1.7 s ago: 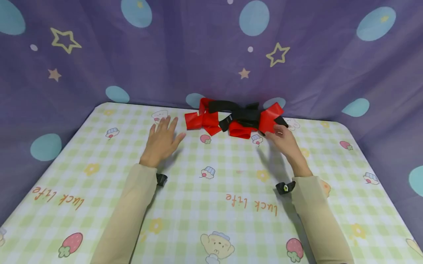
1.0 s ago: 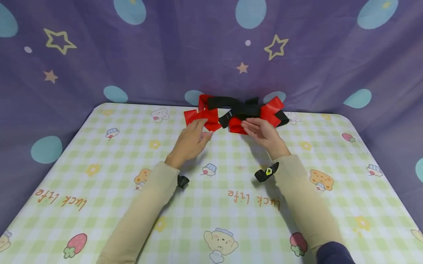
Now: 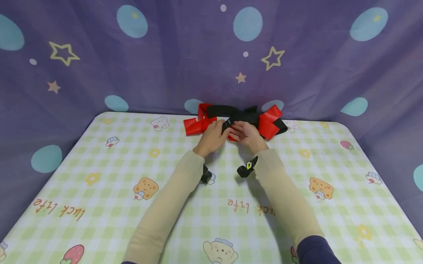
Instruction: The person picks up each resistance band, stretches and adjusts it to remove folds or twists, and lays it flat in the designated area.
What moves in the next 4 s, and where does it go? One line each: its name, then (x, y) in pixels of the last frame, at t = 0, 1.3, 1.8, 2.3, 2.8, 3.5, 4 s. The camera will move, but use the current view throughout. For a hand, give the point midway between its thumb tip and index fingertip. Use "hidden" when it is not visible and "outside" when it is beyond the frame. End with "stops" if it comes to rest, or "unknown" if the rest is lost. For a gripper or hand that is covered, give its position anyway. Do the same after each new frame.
black resistance band: (243, 117) (243, 122) (243, 125) (240, 131) (238, 138) (232, 145) (220, 154)
left hand: (222, 125) (219, 131) (221, 141) (220, 154) (219, 167) (210, 182) (195, 192)
right hand: (230, 122) (234, 130) (238, 127) (245, 123) (243, 119) (237, 117) (226, 121)

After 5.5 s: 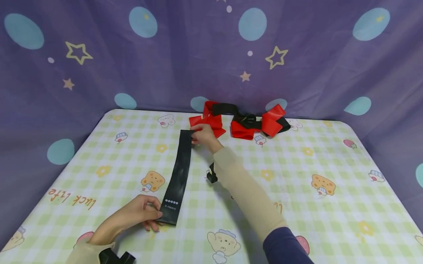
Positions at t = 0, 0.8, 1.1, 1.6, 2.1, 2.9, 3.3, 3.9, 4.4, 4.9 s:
black resistance band: (180, 173) (174, 176) (171, 176) stops
left hand: (157, 215) (154, 217) (151, 217) (147, 220) (150, 204) (172, 178) (183, 170) (206, 150) (214, 150) (222, 144)
right hand: (186, 132) (180, 136) (177, 137) (179, 136) (194, 134) (234, 124) (244, 124) (243, 127) (243, 127) (245, 124)

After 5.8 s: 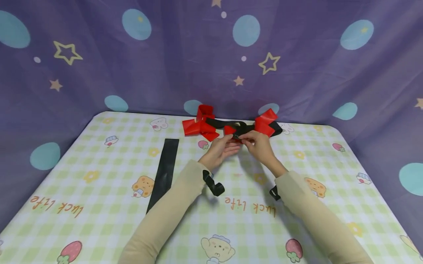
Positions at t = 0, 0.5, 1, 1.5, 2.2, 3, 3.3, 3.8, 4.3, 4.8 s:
black resistance band: (234, 125) (236, 126) (238, 129) (237, 129) (238, 137) (236, 151) (233, 158) (234, 160) (232, 163) (223, 167)
left hand: (230, 137) (228, 144) (228, 148) (226, 154) (227, 165) (226, 181) (222, 189) (221, 198) (218, 202) (209, 210)
right hand: (236, 139) (236, 145) (236, 142) (231, 139) (234, 135) (236, 133) (237, 132) (238, 131) (239, 129) (230, 129)

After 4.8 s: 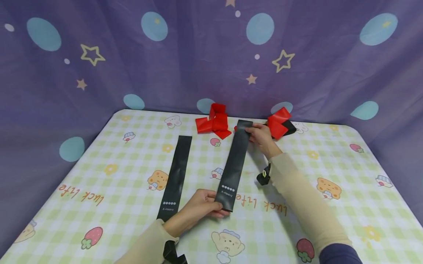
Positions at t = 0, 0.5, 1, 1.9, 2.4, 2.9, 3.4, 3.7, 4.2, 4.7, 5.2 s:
black resistance band: (235, 164) (220, 168) (210, 171) (199, 174) (199, 176) stops
left hand: (220, 204) (204, 210) (197, 216) (188, 220) (186, 222) (185, 225) (179, 228) (177, 213) (185, 181) (197, 150) (200, 128)
right hand: (242, 128) (230, 130) (215, 133) (202, 137) (205, 136) (205, 137) (212, 134) (218, 132) (222, 132) (221, 131) (217, 130)

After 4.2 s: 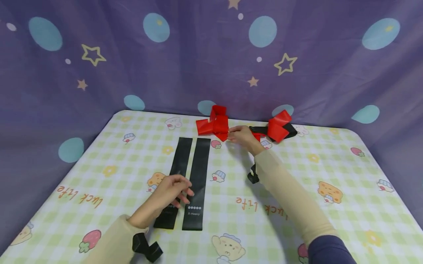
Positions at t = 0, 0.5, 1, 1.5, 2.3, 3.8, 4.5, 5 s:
red resistance band: (217, 125) (217, 125) (216, 125) (213, 126) (213, 126) (225, 123) (227, 129) (227, 131)
left hand: (186, 184) (198, 152) (201, 130) (195, 124) (197, 121) (217, 130) (219, 144) (220, 149)
right hand: (223, 134) (221, 133) (218, 132) (212, 128) (213, 125) (223, 115) (225, 124) (225, 122)

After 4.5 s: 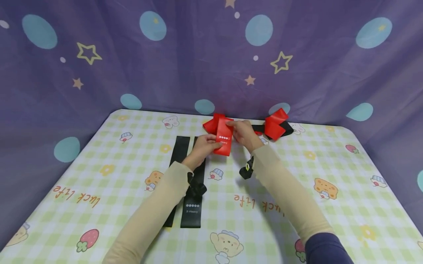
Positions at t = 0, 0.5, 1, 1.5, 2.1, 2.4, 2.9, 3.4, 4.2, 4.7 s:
red resistance band: (225, 128) (224, 129) (223, 134) (223, 139) (226, 145) (226, 148) (226, 151) (225, 156) (220, 168) (218, 174)
left hand: (216, 142) (217, 147) (215, 157) (214, 164) (216, 175) (215, 178) (215, 184) (215, 188) (211, 201) (210, 205)
right hand: (223, 123) (222, 120) (220, 119) (224, 118) (227, 117) (228, 116) (229, 115) (229, 117) (221, 127) (218, 133)

